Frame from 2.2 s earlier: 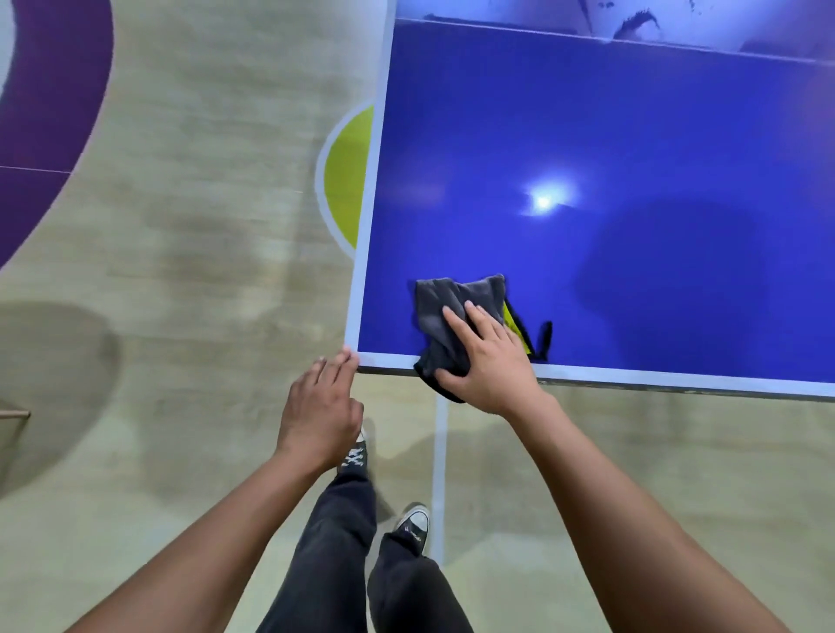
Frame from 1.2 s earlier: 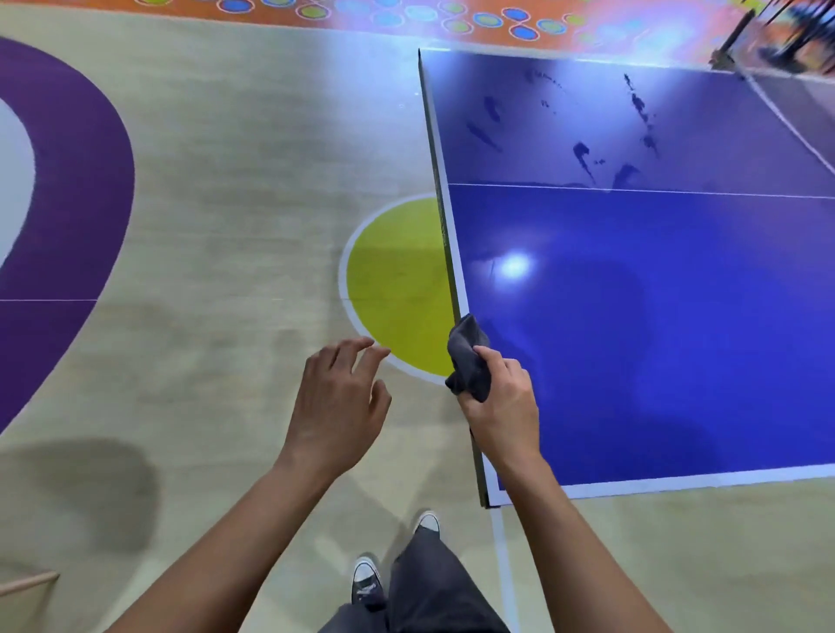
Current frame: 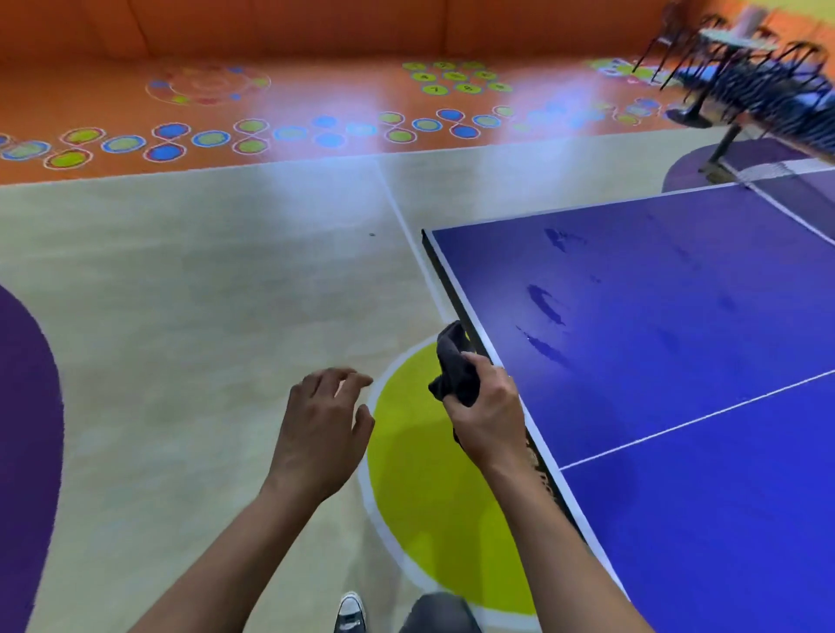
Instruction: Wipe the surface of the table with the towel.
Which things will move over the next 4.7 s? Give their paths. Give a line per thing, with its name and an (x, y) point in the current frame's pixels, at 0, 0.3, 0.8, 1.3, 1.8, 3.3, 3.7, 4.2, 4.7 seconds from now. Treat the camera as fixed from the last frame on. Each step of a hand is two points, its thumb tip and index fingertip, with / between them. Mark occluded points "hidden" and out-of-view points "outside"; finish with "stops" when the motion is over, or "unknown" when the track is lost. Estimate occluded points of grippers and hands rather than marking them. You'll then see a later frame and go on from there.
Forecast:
dark gray and yellow towel: (455, 365) (443, 289) (455, 211) (496, 197) (542, 260) (563, 430) (653, 398) (557, 429) (541, 399)
left hand: (357, 408)/(364, 387) (358, 301)/(367, 285) (393, 198)/(400, 192) (441, 167)/(449, 170) (517, 189)/(522, 201) (608, 314)/(629, 329) stops
right hand: (445, 392)/(463, 355) (435, 309)/(450, 285) (444, 219)/(460, 208) (483, 198)/(505, 199) (539, 252)/(548, 266) (589, 424)/(588, 455) (661, 382)/(684, 404) (579, 421)/(584, 452) (556, 393)/(567, 420)

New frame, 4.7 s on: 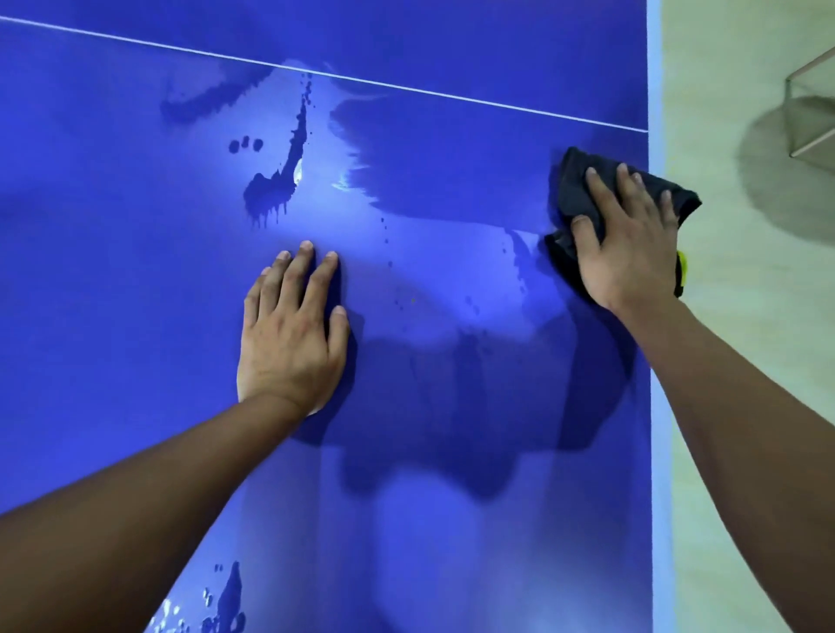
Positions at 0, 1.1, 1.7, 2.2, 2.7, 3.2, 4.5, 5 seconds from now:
dark gray and yellow towel: (618, 222) outside (563, 223) (550, 179) (455, 425) outside (426, 118) (347, 265)
left hand: (334, 310)/(323, 261) (331, 336)/(328, 286) (325, 329)/(326, 273) (324, 333)/(329, 279) (325, 335)/(330, 283) (258, 458)/(270, 401) (231, 295)/(235, 242) (226, 295)/(234, 250)
right hand: (583, 220)/(598, 176) outside (526, 220)/(537, 178) (509, 173)/(527, 136) (412, 426)/(422, 367) outside (388, 109)/(403, 72) (305, 265)/(314, 212)

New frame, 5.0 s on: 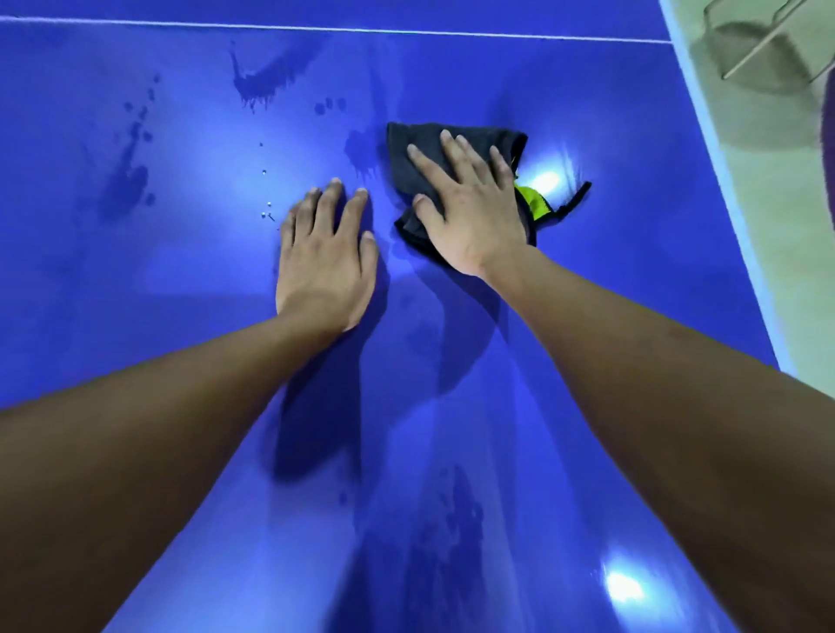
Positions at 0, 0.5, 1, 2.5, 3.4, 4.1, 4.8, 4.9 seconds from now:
dark gray and yellow towel: (461, 191) (448, 547) (420, 503) (285, 132) outside (230, 310) (221, 31) (208, 39)
left hand: (364, 236)/(356, 197) (286, 465)/(275, 406) (253, 432)/(246, 381) (223, 219)/(205, 172) outside outside outside outside
right hand: (424, 198)/(419, 148) (399, 566)/(394, 491) (375, 515)/(360, 449) (257, 146)/(230, 114) outside (183, 318)/(177, 263) (179, 28)/outside (169, 44)/(163, 8)

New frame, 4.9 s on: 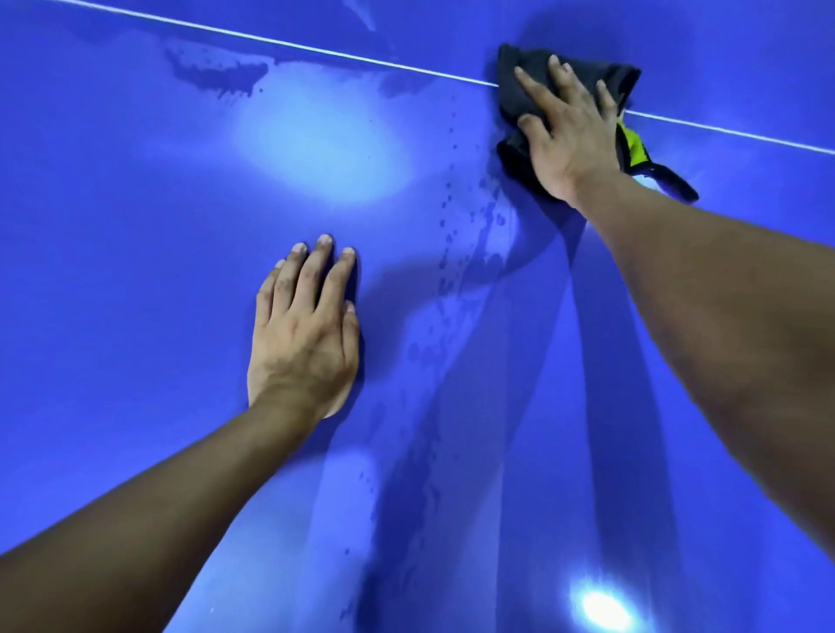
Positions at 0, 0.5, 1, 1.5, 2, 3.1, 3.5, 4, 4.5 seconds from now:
dark gray and yellow towel: (566, 119) (454, 400) outside outside (783, 544) outside (759, 236) outside outside
left hand: (341, 306)/(337, 255) (301, 374)/(308, 326) outside outside (641, 566)/(621, 498) (752, 402)/(736, 362) (748, 405)/(739, 364) (748, 402)/(733, 361) (756, 405)/(753, 359)
right hand: (528, 117)/(521, 72) (418, 413)/(394, 357) outside outside (752, 527)/(772, 468) outside (738, 246)/(731, 196) outside outside

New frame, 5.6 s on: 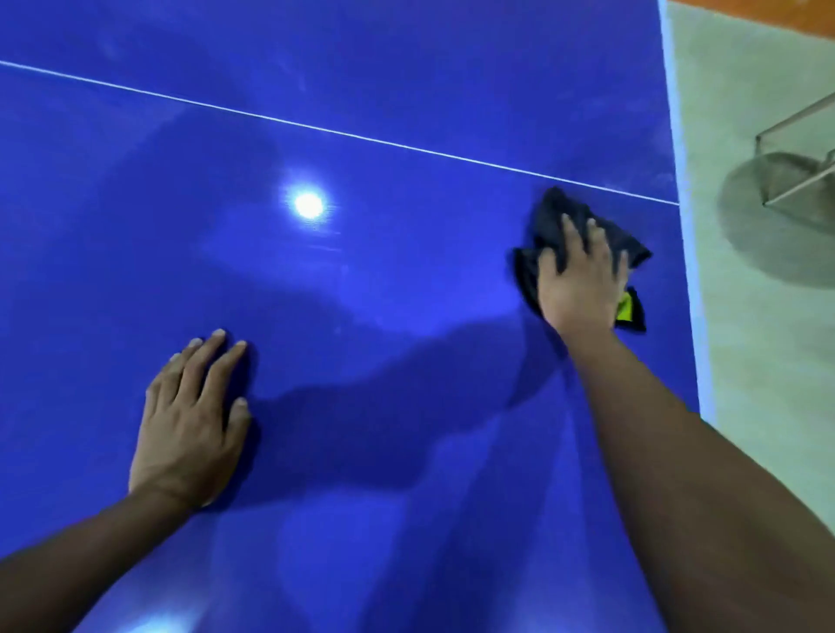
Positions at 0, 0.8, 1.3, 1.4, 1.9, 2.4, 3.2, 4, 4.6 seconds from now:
dark gray and yellow towel: (578, 257) (349, 277) (191, 310) (290, 317) (665, 417) (296, 404) (436, 454) (614, 547) (11, 557)
left hand: (238, 401)/(234, 351) (207, 539)/(228, 481) (204, 567)/(224, 502) (204, 569)/(226, 501) (199, 569)/(218, 501) (132, 618)/(167, 554) outside outside outside
right hand: (550, 254)/(572, 223) (314, 289)/(324, 238) (158, 327)/(154, 277) (258, 333)/(258, 282) (636, 412)/(660, 369) (263, 419)/(267, 360) (408, 467)/(409, 408) (576, 543)/(603, 486) outside

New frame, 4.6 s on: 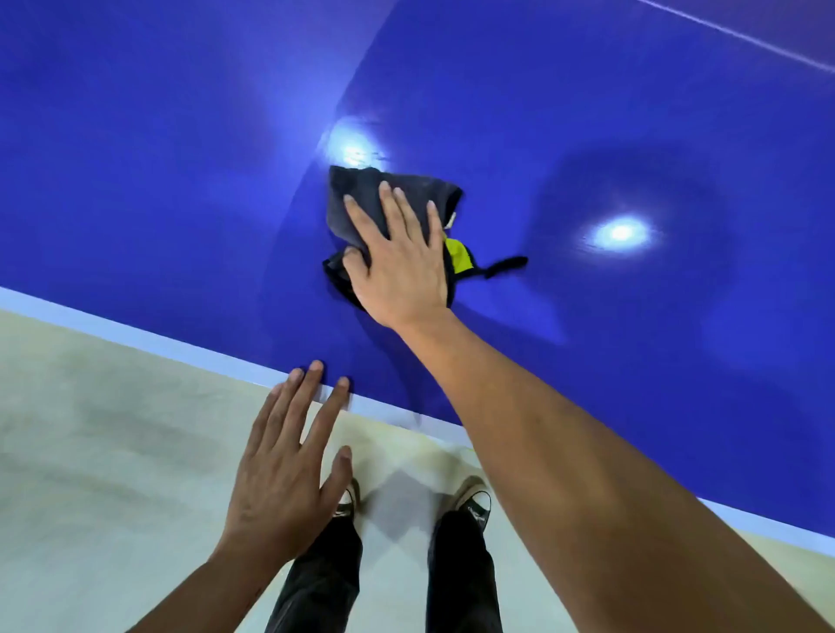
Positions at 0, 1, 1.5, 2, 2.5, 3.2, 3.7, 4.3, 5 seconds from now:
dark gray and yellow towel: (393, 236) outside (822, 448) outside (828, 468) (466, 341) (673, 406) (359, 239) (307, 299)
left hand: (341, 443)/(339, 379) (503, 464)/(505, 403) (655, 473)/(666, 418) (681, 441)/(685, 392) (690, 448)/(695, 398) (363, 409)/(348, 355) (333, 389)/(324, 344) (204, 261)/(212, 230) (196, 263)/(208, 230)
right hand: (359, 250)/(359, 201) (815, 387)/outside (792, 445)/(805, 401) outside (792, 457)/(812, 418) (427, 342)/(440, 296) (645, 390)/(679, 364) (335, 240)/(348, 196) (272, 303)/(288, 252)

